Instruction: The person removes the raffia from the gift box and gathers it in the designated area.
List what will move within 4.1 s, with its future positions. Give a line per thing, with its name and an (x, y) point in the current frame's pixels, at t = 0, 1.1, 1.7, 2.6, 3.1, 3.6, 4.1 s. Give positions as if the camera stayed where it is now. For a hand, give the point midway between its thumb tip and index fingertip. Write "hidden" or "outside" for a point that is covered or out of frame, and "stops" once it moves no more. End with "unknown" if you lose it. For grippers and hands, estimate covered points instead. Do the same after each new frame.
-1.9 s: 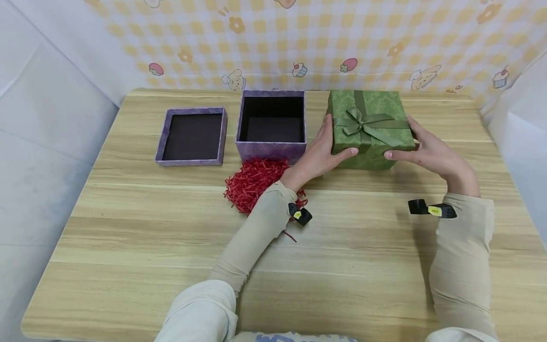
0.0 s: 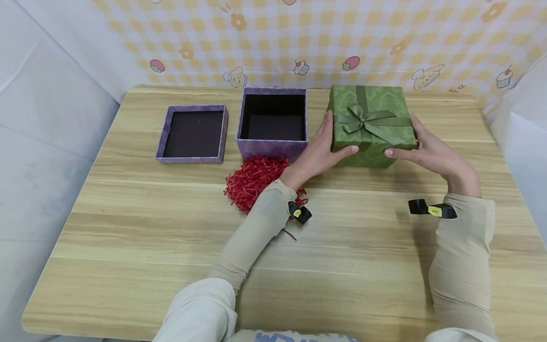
green gift box lid with ribbon bow: (372, 115) (374, 113) (376, 109) (378, 107) (382, 104) (385, 102) (387, 98)
right hand: (394, 126) (397, 124) (397, 124) (402, 121) (416, 106) (418, 105) (423, 103)

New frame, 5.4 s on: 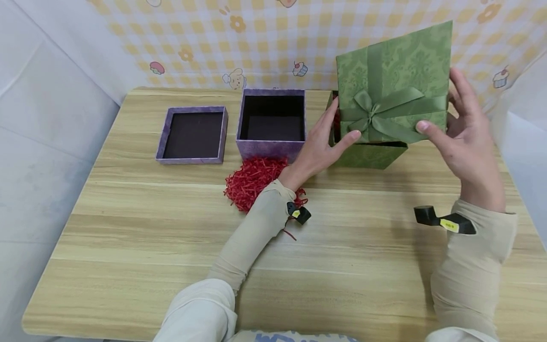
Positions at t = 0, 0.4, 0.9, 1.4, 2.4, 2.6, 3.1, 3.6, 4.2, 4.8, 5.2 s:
green gift box lid with ribbon bow: (394, 88) (397, 84) (398, 85) (395, 91) (388, 132) (387, 142) (382, 146) (383, 134) (386, 110) (384, 104) (380, 103)
left hand: (345, 112) (344, 112) (343, 110) (335, 100) (319, 83) (323, 85) (337, 97) (333, 92) (322, 91) (324, 95) (324, 97)
right hand: (433, 96) (435, 96) (435, 102) (429, 110) (421, 156) (419, 167) (420, 179) (417, 162) (437, 121) (445, 104) unknown

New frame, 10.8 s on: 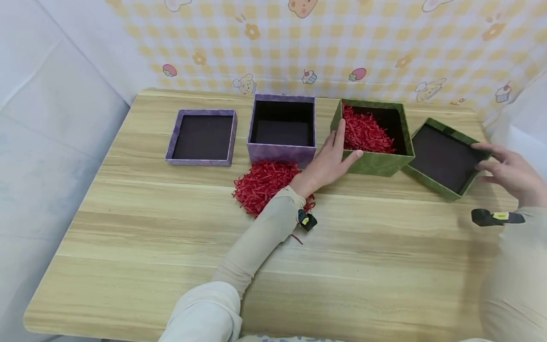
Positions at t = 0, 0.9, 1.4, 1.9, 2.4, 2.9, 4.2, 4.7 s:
green gift box lid with ribbon bow: (444, 159) (432, 155) stops
right hand: (474, 151) (461, 134) unknown

